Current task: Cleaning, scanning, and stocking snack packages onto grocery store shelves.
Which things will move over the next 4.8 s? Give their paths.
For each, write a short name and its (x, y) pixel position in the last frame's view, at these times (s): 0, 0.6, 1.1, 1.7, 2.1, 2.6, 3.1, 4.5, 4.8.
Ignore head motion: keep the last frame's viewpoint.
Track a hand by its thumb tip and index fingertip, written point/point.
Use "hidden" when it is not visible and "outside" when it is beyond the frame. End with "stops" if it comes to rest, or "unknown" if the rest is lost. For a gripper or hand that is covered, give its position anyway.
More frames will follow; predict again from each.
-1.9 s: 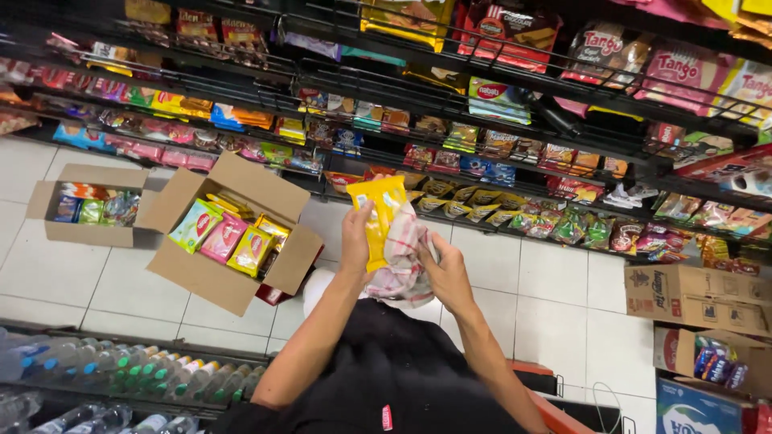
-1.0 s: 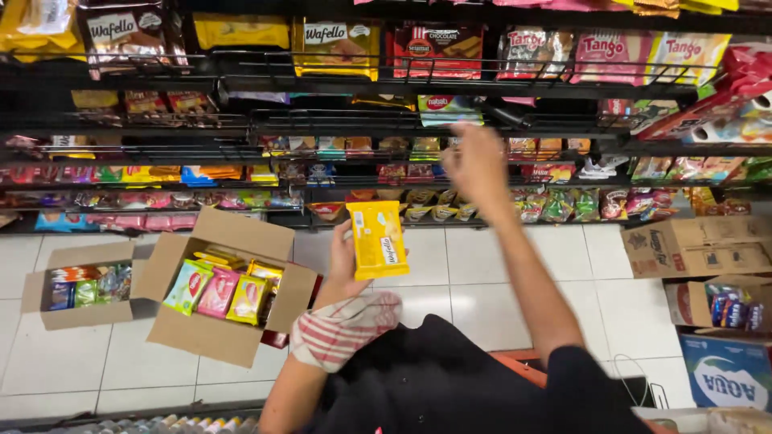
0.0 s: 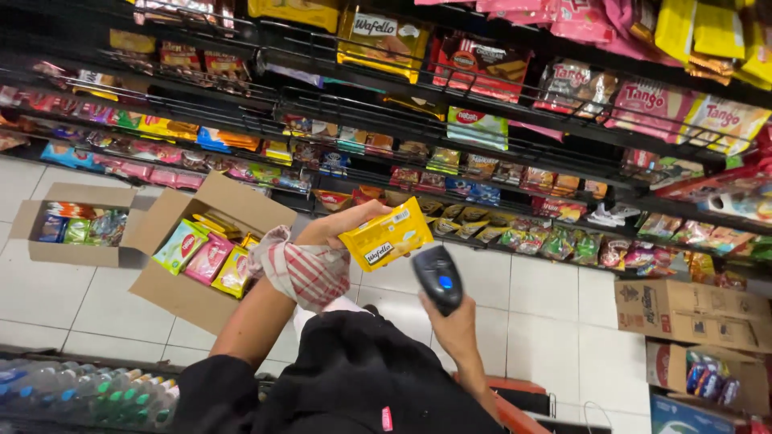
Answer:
yellow Wafello wafer pack: (386, 236) (380, 239) (372, 223) (354, 203) (355, 201) (318, 177) (288, 140) (270, 155) (280, 155)
red and white checked cloth: (300, 270) (301, 275) (316, 307) (310, 313) (305, 302) (234, 276) (194, 257) (177, 270) (186, 267)
black handheld barcode scanner: (438, 278) (421, 274) (498, 131) (495, 120) (502, 116) stops
left hand: (388, 208)/(409, 232) (385, 213)/(403, 228) (350, 207)/(381, 209) (342, 202)/(340, 192) (344, 192)/(325, 181) (305, 180)/(288, 144) (265, 153)/(271, 136) (243, 167)/(252, 150) (253, 166)/(261, 150)
right hand: (426, 291)/(434, 290) (411, 291)/(421, 271) (490, 154)/(512, 129) (489, 127)/(510, 102) (414, 181)/(422, 156) (326, 184)/(333, 160) (302, 154)/(314, 133) (276, 37)/outside (262, 33)/outside

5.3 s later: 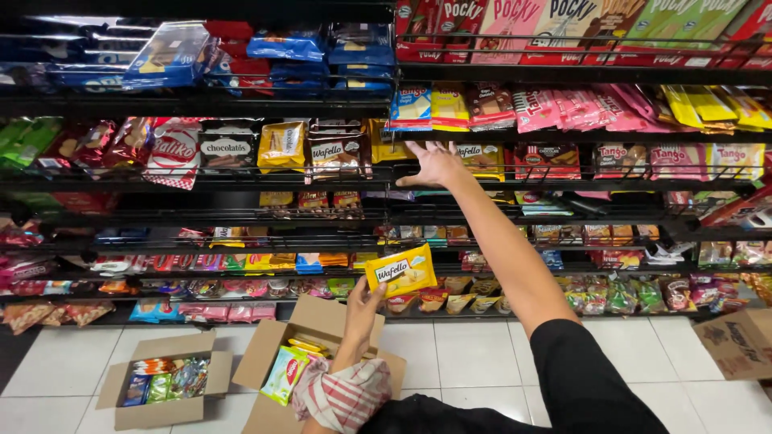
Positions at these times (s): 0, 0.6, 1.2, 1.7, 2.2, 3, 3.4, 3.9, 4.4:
yellow Wafello wafer pack: (402, 271) (409, 270) (406, 264) (422, 217) (416, 147) (401, 142) (404, 136) (406, 142) (401, 170)
red and white checked cloth: (341, 392) (345, 388) (349, 385) (351, 346) (354, 375) (352, 379) (349, 379) (348, 385) (339, 423)
left hand: (385, 284)/(384, 272) (392, 281)/(391, 269) (390, 280)/(388, 267) (399, 242)/(392, 222) (388, 264)/(394, 259) (388, 269)/(395, 266) (382, 271)/(390, 266) (378, 275)/(385, 270) (352, 311)/(359, 307)
right hand: (396, 187)/(407, 139) (395, 185)/(414, 153) (408, 176)/(422, 149) (441, 210)/(434, 196) (437, 154)/(436, 140) (418, 145)/(420, 137) (431, 141)/(426, 125) (423, 142)/(425, 119) (418, 172)/(422, 154)

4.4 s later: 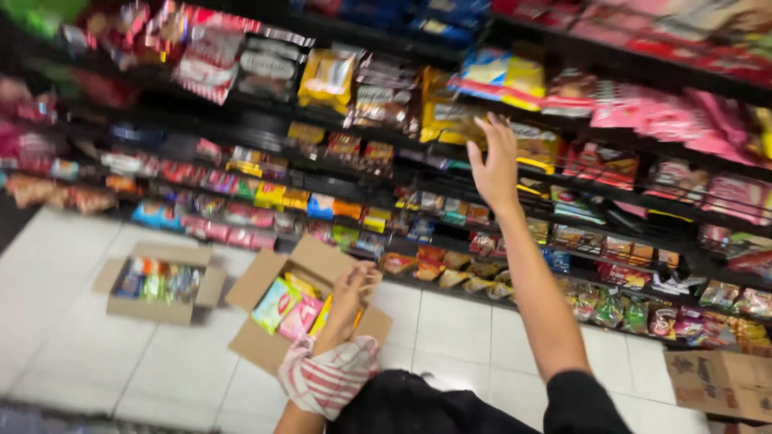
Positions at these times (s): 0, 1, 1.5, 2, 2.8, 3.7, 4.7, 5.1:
yellow Wafello wafer pack: hidden hidden hidden (327, 301) (471, 325) (497, 299) (504, 339) (503, 333)
red and white checked cloth: (328, 374) outside outside outside (396, 383) (578, 361) (565, 274) (562, 278)
left hand: (362, 271)/(370, 268) outside outside (264, 391)/(276, 380) (457, 299)/(483, 318) (488, 276)/(513, 286) (510, 299)/(523, 295) (506, 297)/(522, 302)
right hand: (468, 144)/(477, 126) (330, 332)/(332, 327) (310, 319)/(307, 316) (339, 302)/(341, 298) (471, 303)/(473, 288) (643, 346)/(631, 337) (549, 320)/(550, 293) (546, 317)/(554, 290)

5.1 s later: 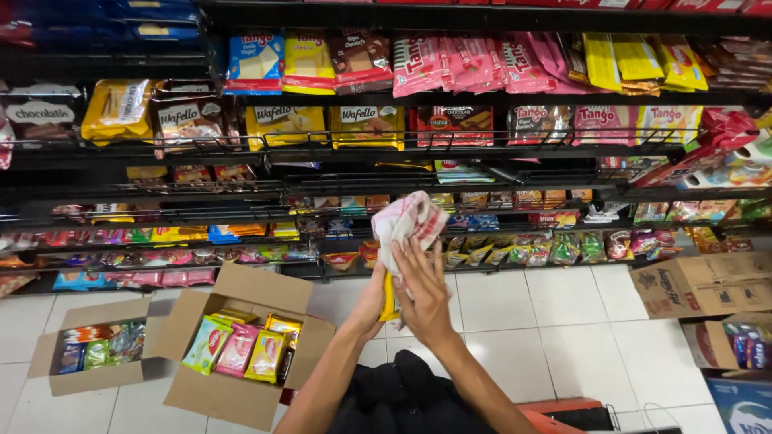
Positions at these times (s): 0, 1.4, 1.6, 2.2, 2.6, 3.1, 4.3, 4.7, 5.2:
yellow Wafello wafer pack: (388, 297) (360, 255) (384, 266) (372, 265) (378, 276) (371, 278) (374, 289) (374, 284) (341, 265)
red and white checked cloth: (408, 228) (401, 250) (412, 246) (397, 273) (402, 274) (398, 246) (392, 257) (390, 246) (371, 250)
left hand: (379, 260)/(409, 258) (329, 237)/(365, 223) (359, 250)/(389, 246) (368, 260)/(372, 248) (368, 264)/(370, 251) (350, 255)/(390, 251) (349, 260)/(389, 260) (348, 253)/(393, 254) (311, 248)/(353, 228)
right hand: (401, 273)/(401, 243) (408, 301)/(399, 276) (404, 286)/(400, 258) (417, 279)/(409, 253) (413, 286)/(406, 259) (384, 291)/(380, 261) (398, 271)/(391, 246) (398, 269)/(395, 240) (376, 304)/(366, 280)

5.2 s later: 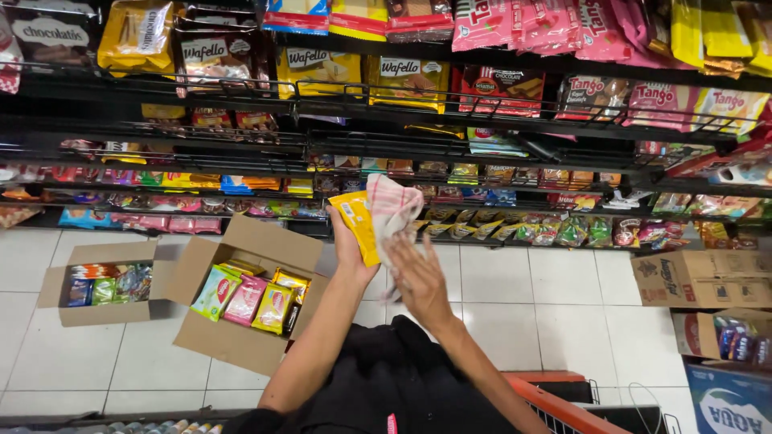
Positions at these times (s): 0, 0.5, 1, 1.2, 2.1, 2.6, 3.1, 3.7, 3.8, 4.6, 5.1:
yellow Wafello wafer pack: (357, 225) (370, 238) (370, 221) (349, 205) (397, 230) (387, 236) (385, 246) (374, 245) (366, 242) (319, 222) (338, 205)
red and white checked cloth: (393, 213) (403, 201) (399, 280) (407, 275) (325, 291) (314, 297) (307, 276) (301, 302) (301, 310) (297, 317) (328, 289)
black handheld barcode scanner: (539, 147) (539, 147) (539, 147) (539, 147) (539, 147) (533, 184) (429, 272) (471, 203) (490, 177) (505, 127) (509, 141)
left hand: (327, 206)/(372, 188) (346, 210)/(392, 202) (355, 206)/(369, 201) (331, 192)/(350, 180) (378, 202)/(411, 204) (372, 211)/(402, 220) (388, 221)/(408, 237) (367, 224)/(394, 235) (355, 220)/(383, 228) (308, 213)/(333, 221) (339, 183)/(360, 169)
right hand: (393, 269)/(386, 245) (392, 256)/(384, 226) (425, 257)/(415, 243) (437, 271)/(422, 262) (524, 158)/(545, 131) (528, 206)/(546, 182) (421, 288)/(430, 279) (462, 225)/(478, 210) (482, 198)/(500, 182) (494, 138)/(517, 108) (346, 246)/(352, 203)

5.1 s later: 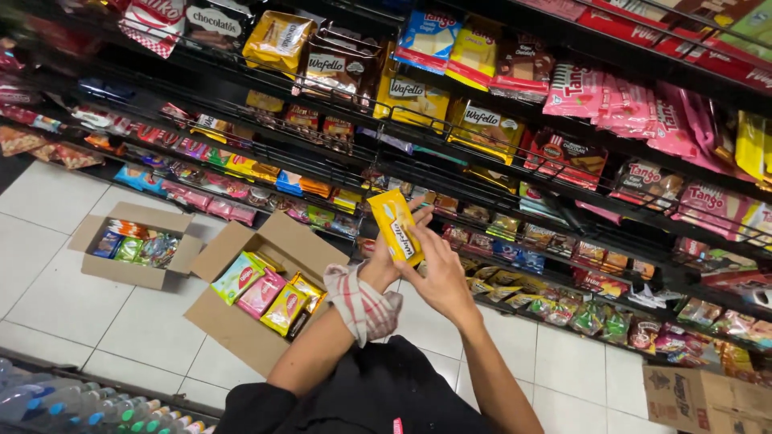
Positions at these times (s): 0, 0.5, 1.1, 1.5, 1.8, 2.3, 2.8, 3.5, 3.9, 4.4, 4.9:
yellow Wafello wafer pack: (396, 227) (425, 192) (425, 279) (438, 207) (473, 130) (435, 98) (442, 98) (429, 94) (430, 94) (429, 100) (422, 97)
red and white checked cloth: (361, 303) (349, 288) (322, 282) (318, 279) (342, 256) (346, 234) (349, 227) (345, 225) (342, 249) (317, 289) (292, 322)
left hand: (398, 208)/(419, 201) (387, 189)/(418, 185) (418, 266)/(435, 261) (397, 199)/(415, 204) (401, 156)/(416, 140) (392, 121)/(416, 114) (400, 117)/(424, 111) (398, 114)/(421, 111) (389, 140)/(419, 140) (361, 190)/(389, 188) (316, 226)/(342, 219)
right hand: (399, 265)/(413, 228) (420, 231)/(445, 186) (423, 248)/(421, 231) (454, 210)/(456, 194) (490, 139)/(500, 124) (460, 113)/(468, 98) (461, 110)/(465, 96) (459, 102)/(466, 86) (452, 99)/(465, 69) (450, 108)/(466, 96) (443, 109)/(447, 78)

